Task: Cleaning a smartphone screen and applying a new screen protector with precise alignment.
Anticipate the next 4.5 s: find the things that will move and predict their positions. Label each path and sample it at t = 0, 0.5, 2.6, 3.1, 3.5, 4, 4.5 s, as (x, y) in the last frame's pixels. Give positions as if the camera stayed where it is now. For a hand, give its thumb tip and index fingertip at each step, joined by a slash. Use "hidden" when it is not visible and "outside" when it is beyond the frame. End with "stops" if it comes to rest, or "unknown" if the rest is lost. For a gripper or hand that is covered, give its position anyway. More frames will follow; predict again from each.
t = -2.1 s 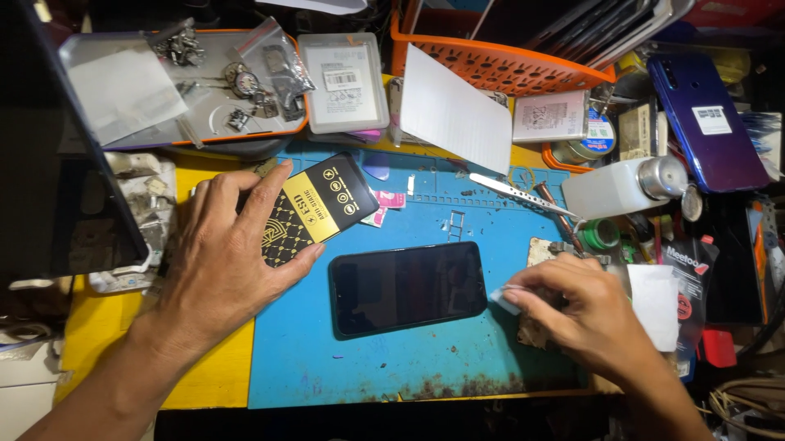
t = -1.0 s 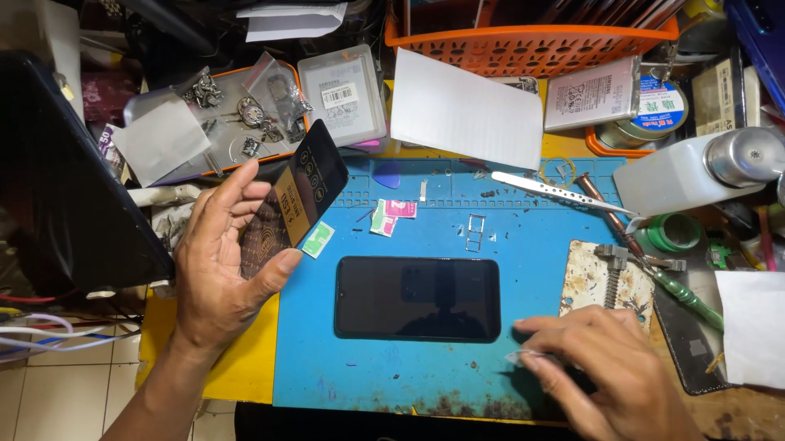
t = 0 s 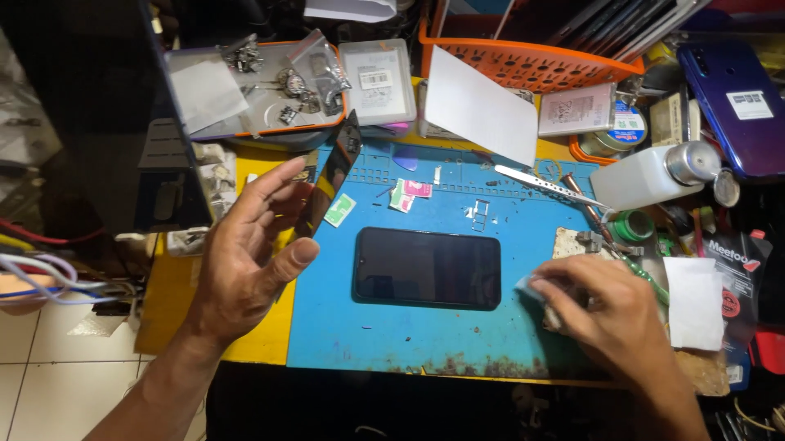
glass screen protector: (326, 184) (263, 260) (290, 431) (309, 372) (401, 274) (440, 265) (422, 260)
black and gold backing film: (328, 181) (263, 253) hidden hidden hidden hidden hidden
small white wipe: (530, 285) (581, 275) (572, 270) (572, 270) (572, 270) hidden hidden
left hand: (305, 248)/(297, 164) (258, 320)/(282, 216) outside/(349, 402) outside/(336, 328) (403, 334)/(442, 244) (448, 315)/(496, 219) (359, 296)/(365, 191)
right hand: (535, 294)/(538, 281) (606, 267)/(608, 254) unknown

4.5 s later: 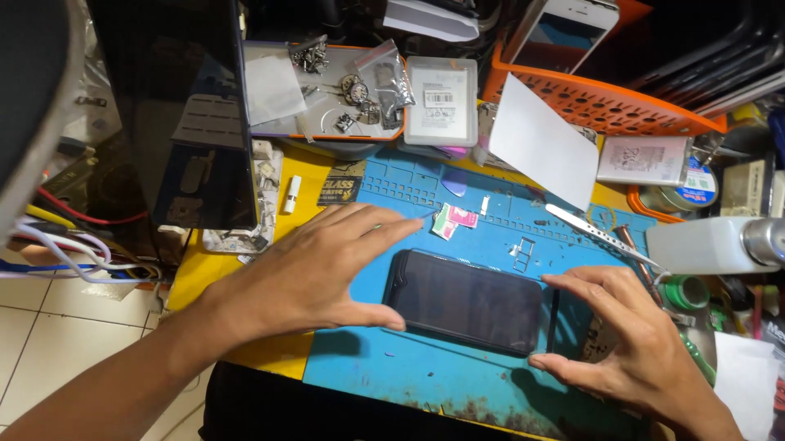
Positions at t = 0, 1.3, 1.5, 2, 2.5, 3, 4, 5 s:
left hand: (404, 332)/(428, 224) (391, 328)/(404, 247) stops
right hand: (536, 360)/(549, 281) (525, 359)/(537, 280) stops

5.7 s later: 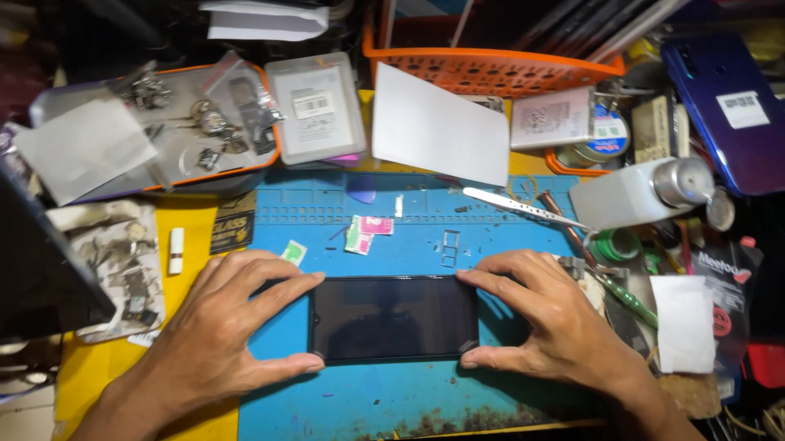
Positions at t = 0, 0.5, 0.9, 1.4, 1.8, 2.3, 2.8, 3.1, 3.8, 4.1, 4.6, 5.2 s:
right hand: (463, 362)/(464, 273) (466, 366)/(465, 278) (465, 364)/(464, 276) (468, 366)/(464, 277) (474, 360)/(468, 275) (479, 356)/(470, 272) (471, 357)/(467, 273) (468, 362)/(465, 275) stops

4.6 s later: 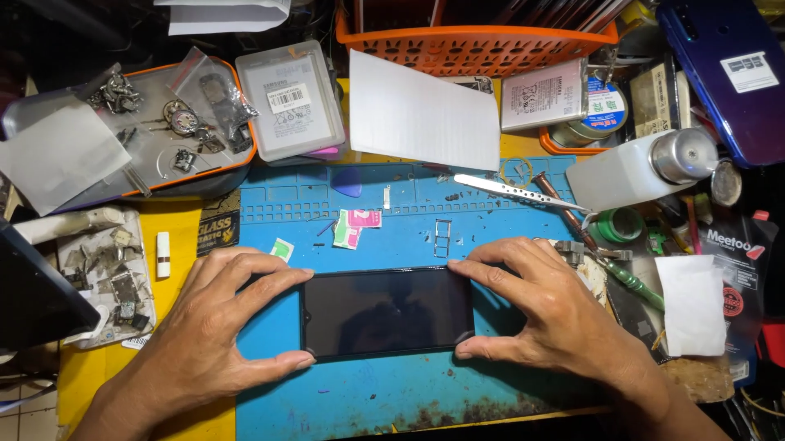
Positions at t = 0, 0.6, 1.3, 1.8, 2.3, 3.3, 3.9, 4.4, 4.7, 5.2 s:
left hand: (309, 360)/(308, 275) (311, 358)/(307, 275) (313, 360)/(308, 277) (315, 359)/(307, 277) (313, 362)/(308, 279) (312, 359)/(327, 306) (313, 358)/(322, 287) (315, 360)/(319, 281) stops
right hand: (457, 356)/(455, 266) (458, 355)/(454, 266) (462, 354)/(454, 265) (463, 354)/(454, 264) (461, 356)/(455, 265) (458, 357)/(453, 264) (456, 354)/(453, 263) (458, 355)/(460, 247) stops

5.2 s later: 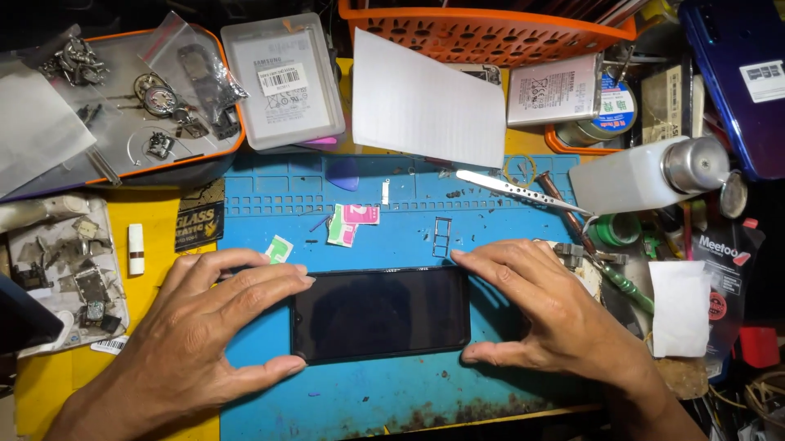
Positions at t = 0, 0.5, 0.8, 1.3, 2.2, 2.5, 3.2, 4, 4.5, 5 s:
right hand: (463, 362)/(459, 256) (469, 357)/(456, 257) (462, 357)/(459, 264) (467, 365)/(469, 272) (476, 300)/(463, 276) (481, 299)/(462, 267) (455, 377)/(447, 319) (433, 371)/(398, 352) (401, 373)/(369, 353) (371, 385)/(352, 361)

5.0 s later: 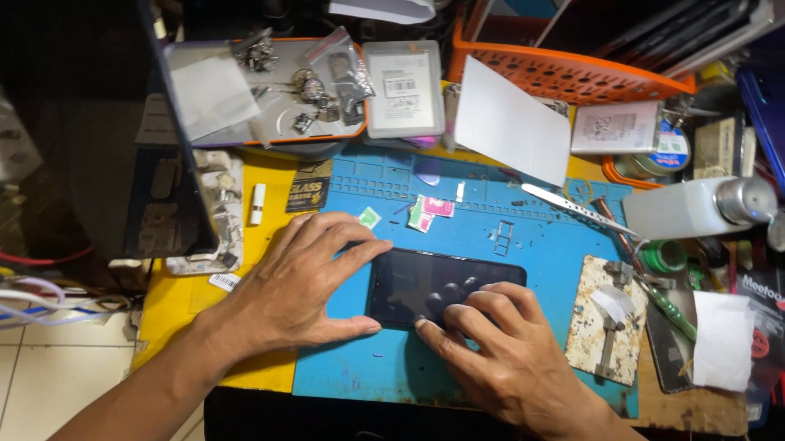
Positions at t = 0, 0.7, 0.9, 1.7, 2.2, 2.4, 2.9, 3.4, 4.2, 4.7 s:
left hand: (378, 330)/(389, 248) (380, 326)/(391, 246) (382, 325)/(390, 244) (385, 333)/(392, 243) (386, 330)/(390, 246) (384, 331)/(390, 246) (384, 332)/(392, 249) (401, 296)/(416, 229) (409, 275)/(427, 244) (410, 279)/(429, 247)
right hand: (438, 345)/(423, 323) (427, 345)/(404, 321) (421, 348)/(400, 320) (454, 350)/(481, 248) (384, 333)/(426, 248) (402, 315)/(432, 246) (448, 263)/(449, 261) (501, 270)/(482, 258) (474, 267)/(476, 270) (428, 258)/(442, 266)

